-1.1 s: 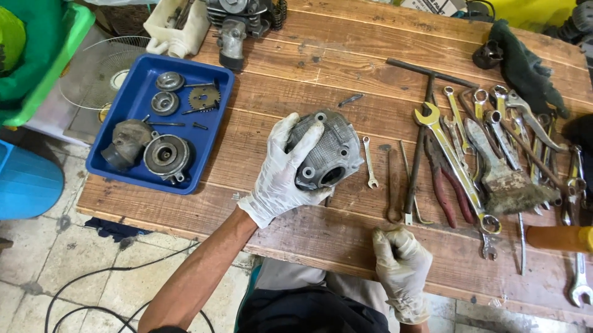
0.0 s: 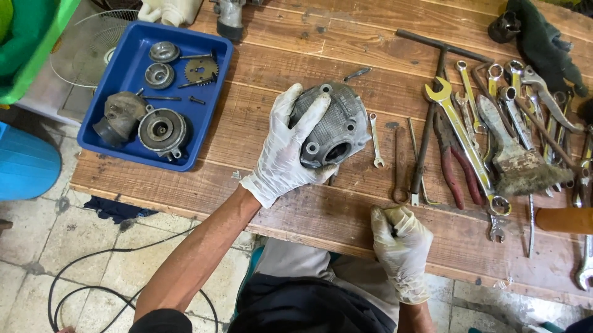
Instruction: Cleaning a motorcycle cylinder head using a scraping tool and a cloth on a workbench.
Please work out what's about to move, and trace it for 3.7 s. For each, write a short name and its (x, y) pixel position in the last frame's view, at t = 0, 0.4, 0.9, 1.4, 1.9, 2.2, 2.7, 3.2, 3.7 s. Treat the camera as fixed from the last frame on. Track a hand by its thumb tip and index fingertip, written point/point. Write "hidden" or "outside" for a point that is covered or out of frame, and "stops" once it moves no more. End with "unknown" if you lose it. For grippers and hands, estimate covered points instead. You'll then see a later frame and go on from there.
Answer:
grey metal cylinder head: (331, 125) (328, 124) (328, 125) (329, 125) (330, 124) (330, 124) (327, 121) (319, 119) (319, 119)
left hand: (340, 167)/(322, 102) (340, 166)/(323, 100) (341, 166)/(323, 100) (341, 164)/(323, 99) (339, 163)/(322, 97) (339, 162)/(319, 97) (319, 166)/(303, 95) (155, 71)/(117, 41) (157, 72)/(125, 62)
right hand: (378, 210)/(383, 229) (378, 207)/(387, 230) (378, 209)/(381, 224) (382, 206)/(391, 230) (384, 203)/(401, 232) (382, 205)/(386, 225) (376, 208)/(377, 210) (369, 202)/(370, 204) (314, 188)/(357, 122)

